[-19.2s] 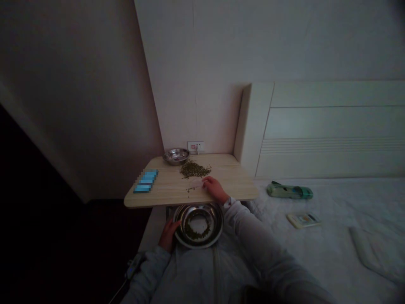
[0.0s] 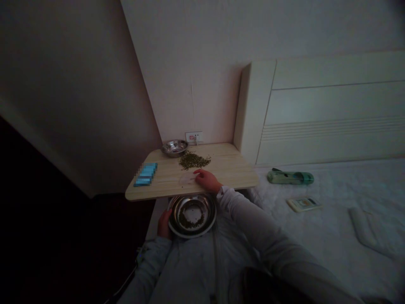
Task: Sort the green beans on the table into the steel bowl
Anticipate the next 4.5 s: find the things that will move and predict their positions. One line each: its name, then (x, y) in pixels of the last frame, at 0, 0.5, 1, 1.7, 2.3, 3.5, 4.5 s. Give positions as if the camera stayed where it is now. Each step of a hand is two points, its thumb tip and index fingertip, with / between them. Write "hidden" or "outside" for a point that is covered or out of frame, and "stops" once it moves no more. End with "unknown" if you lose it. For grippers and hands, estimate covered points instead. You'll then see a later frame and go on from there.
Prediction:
clear plastic scraper: (187, 179) (186, 183) (200, 169) (199, 172) stops
right hand: (197, 179)/(194, 174) (195, 181)/(191, 176) (209, 170)/(205, 167) stops

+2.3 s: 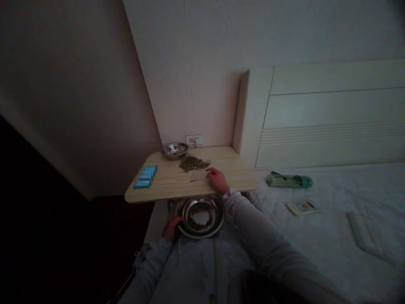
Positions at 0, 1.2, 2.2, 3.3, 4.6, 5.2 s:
clear plastic scraper: (198, 176) (198, 175) (198, 176) (198, 176) (193, 179) (193, 183)
right hand: (209, 174)/(206, 171) (209, 175)/(206, 170) (209, 175)/(205, 171) (209, 176)/(205, 172) (204, 178)/(200, 175) (203, 180)/(200, 178)

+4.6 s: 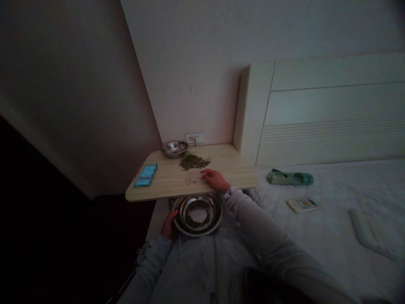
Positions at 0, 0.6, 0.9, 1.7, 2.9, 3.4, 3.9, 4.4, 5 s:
clear plastic scraper: (194, 177) (193, 181) (194, 182) (196, 185) (201, 177) (200, 178) (198, 179) (198, 179) (198, 185)
right hand: (204, 177)/(200, 173) (204, 179)/(200, 176) (204, 180)/(200, 178) (205, 182)/(202, 182) (210, 173)/(208, 174) (210, 174)/(207, 174) (209, 175)/(206, 175) (208, 176)/(206, 176) (206, 180)/(205, 182)

